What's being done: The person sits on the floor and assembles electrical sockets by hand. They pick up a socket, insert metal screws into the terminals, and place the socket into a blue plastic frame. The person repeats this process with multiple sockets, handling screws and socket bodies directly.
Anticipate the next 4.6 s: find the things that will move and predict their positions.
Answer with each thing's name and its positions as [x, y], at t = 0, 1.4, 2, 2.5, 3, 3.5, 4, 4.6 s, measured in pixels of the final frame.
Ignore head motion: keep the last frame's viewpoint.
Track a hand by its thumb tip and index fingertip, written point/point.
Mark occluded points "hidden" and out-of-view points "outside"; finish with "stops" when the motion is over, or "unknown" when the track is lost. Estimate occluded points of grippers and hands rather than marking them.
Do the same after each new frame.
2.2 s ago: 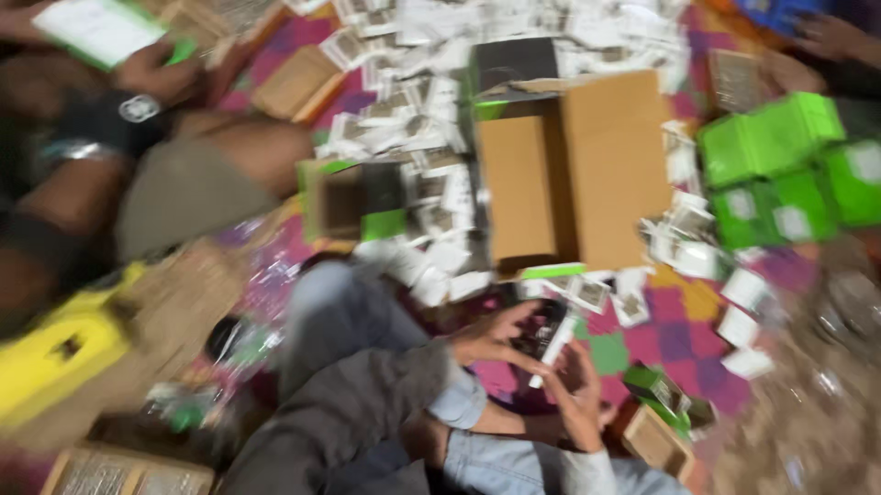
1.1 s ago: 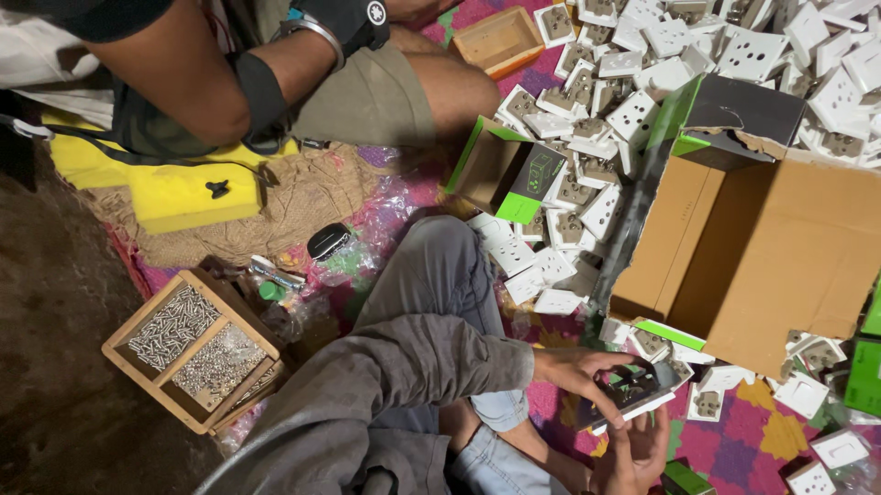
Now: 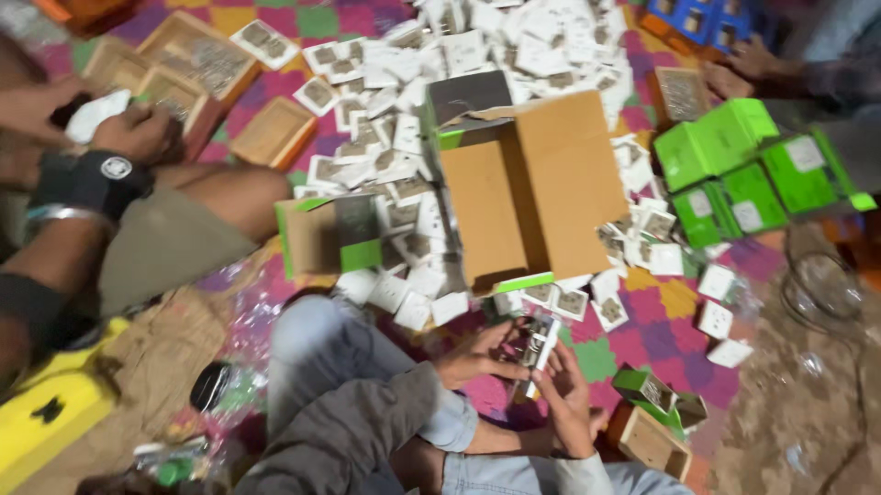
white switch and socket unit: [542, 355] [540, 366] [539, 371] [540, 372] stops
left hand: [525, 378]/[534, 329] [520, 401]/[535, 330] [508, 417]/[535, 329] [509, 419]/[538, 329] [516, 420]/[542, 329] [518, 416]/[539, 327] [511, 401]/[530, 328] [512, 409]/[528, 325]
right hand: [536, 375]/[552, 336] [527, 397]/[553, 348] [521, 415]/[551, 368] [519, 414]/[552, 367] [520, 413]/[558, 364] [528, 409]/[558, 357] [563, 421]/[563, 370] [543, 416]/[550, 367]

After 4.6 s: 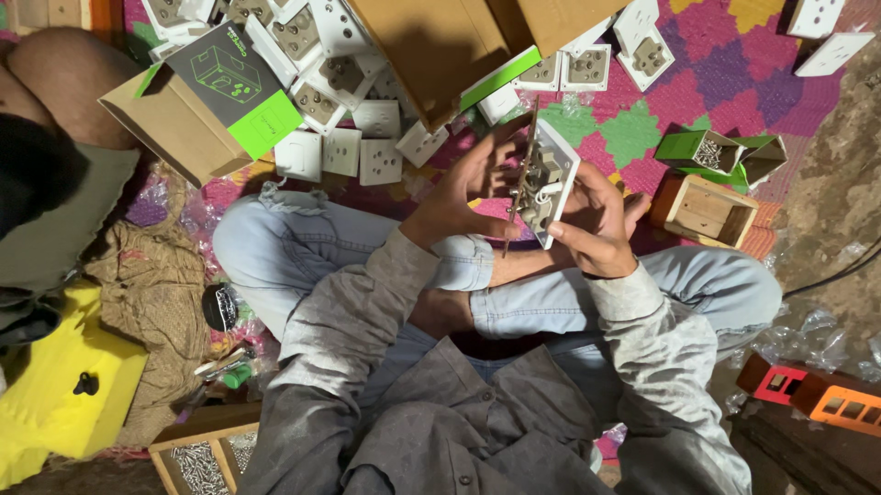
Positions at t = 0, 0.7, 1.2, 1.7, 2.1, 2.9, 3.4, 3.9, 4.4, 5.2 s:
white switch and socket unit: [548, 183] [543, 179] [541, 177] [532, 158] [528, 143] [535, 185] [528, 173] [517, 162] [513, 205] [512, 211]
blue plastic frame: [522, 179] [522, 176] [523, 174] [516, 159] [511, 136] [515, 178] [520, 187] [504, 167] [492, 195] [498, 202]
left hand: [511, 237]/[517, 122] [517, 240]/[527, 126] [511, 239]/[522, 134] [516, 211]/[520, 118] [510, 174]/[509, 100] [536, 180]/[522, 130] [550, 198]/[538, 152] [532, 190]/[517, 124] [518, 197]/[524, 170] [530, 186]/[538, 182]
right hand: [553, 228]/[554, 168] [536, 228]/[544, 169] [533, 227]/[546, 166] [526, 204]/[548, 134] [518, 185]/[537, 117] [530, 195]/[548, 134] [530, 181]/[526, 131] [522, 187]/[524, 136] [495, 234]/[521, 178] [503, 206]/[506, 166]

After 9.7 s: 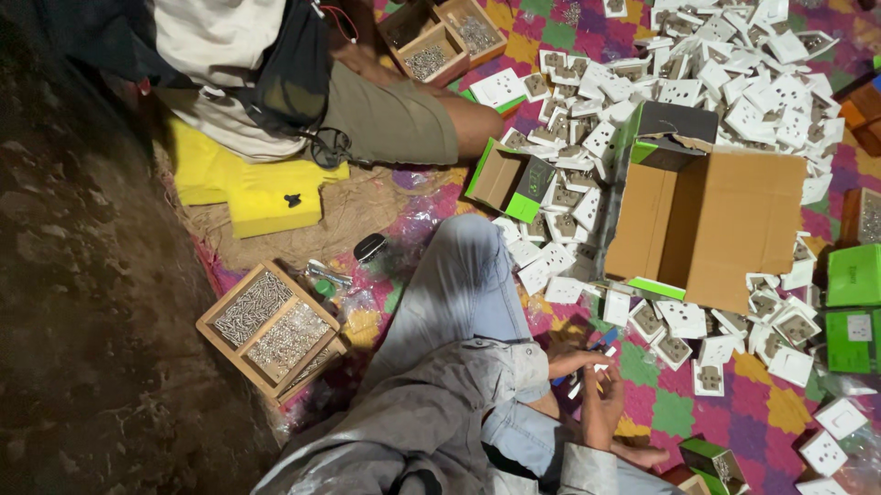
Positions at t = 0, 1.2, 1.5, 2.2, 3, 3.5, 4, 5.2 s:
white switch and socket unit: [593, 370] [594, 355] stops
blue plastic frame: [589, 360] [582, 347] stops
left hand: [622, 353]/[632, 363] [616, 341]/[625, 352] [613, 337]/[623, 350] [611, 335]/[619, 348] stops

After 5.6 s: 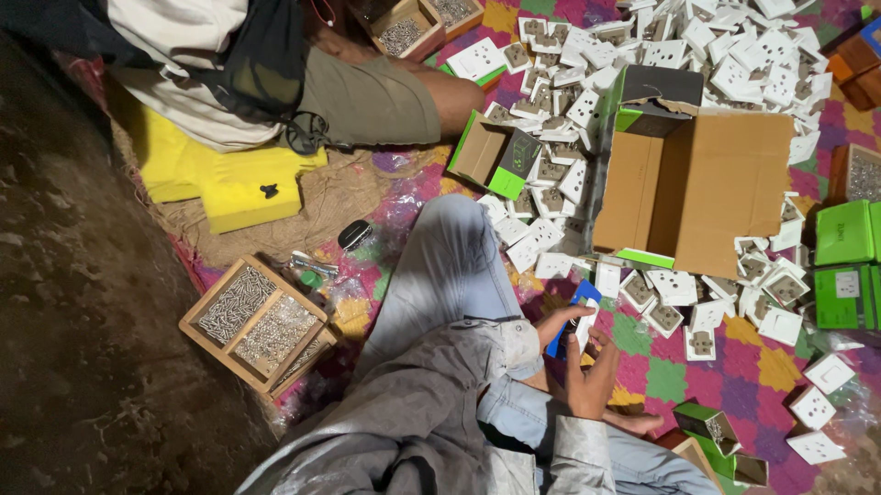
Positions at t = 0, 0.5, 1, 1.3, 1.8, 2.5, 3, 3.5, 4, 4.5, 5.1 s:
white switch and socket unit: [584, 325] [584, 325] [596, 334] [585, 339] [579, 336] [603, 342] [601, 350] [576, 359] [572, 361] [570, 359] [563, 357]
blue plastic frame: [573, 318] [572, 320] [576, 325] [577, 332] [569, 330] [598, 335] [603, 342] [573, 351] [574, 356] [571, 355] [565, 354]
left hand: [597, 303]/[605, 321] [594, 302]/[604, 313] [586, 297]/[603, 310] [577, 299]/[602, 318] [577, 305]/[598, 319] [589, 354]/[608, 315] [594, 361]/[615, 325] [576, 323]/[587, 324] [587, 341]/[594, 332] [580, 336]/[583, 328] [579, 352]/[579, 332]
right hand: [572, 339]/[591, 331] [573, 338]/[592, 331] [582, 350]/[610, 344] [563, 349]/[606, 340] [558, 348]/[596, 335] [580, 354]/[617, 333] [582, 365]/[611, 346] [603, 363]/[610, 348] [596, 366]/[597, 355] [610, 363]/[600, 357] [598, 360]/[592, 356]

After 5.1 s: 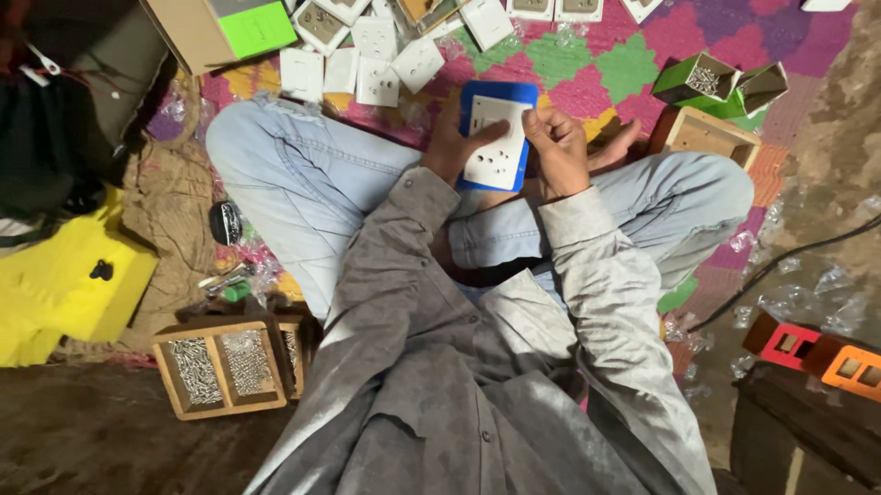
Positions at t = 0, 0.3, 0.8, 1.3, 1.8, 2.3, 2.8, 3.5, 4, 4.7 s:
white switch and socket unit: [496, 142] [468, 116] [469, 123] [468, 125] [469, 127] [464, 162] [524, 222] [516, 230] [511, 236] [493, 242]
blue plastic frame: [496, 138] [470, 109] [470, 109] [472, 114] [474, 114] [480, 153] [523, 229] [507, 236] [499, 243] [492, 237]
left hand: [504, 125]/[494, 102] [459, 97]/[455, 79] [465, 121]/[436, 73] [474, 125]/[451, 85] [492, 136]/[457, 92] [514, 182]/[458, 130] [535, 275]/[490, 282] [501, 289]/[443, 223] [503, 293]/[443, 210] [472, 403]/[472, 242]
right hand: [529, 115]/[523, 115] [493, 150]/[504, 107] [502, 150]/[511, 117] [485, 152]/[495, 118] [497, 152]/[505, 125] [512, 168]/[504, 147] [532, 279]/[555, 268] [514, 290]/[528, 282] [504, 307]/[516, 295] [474, 268]/[509, 287]

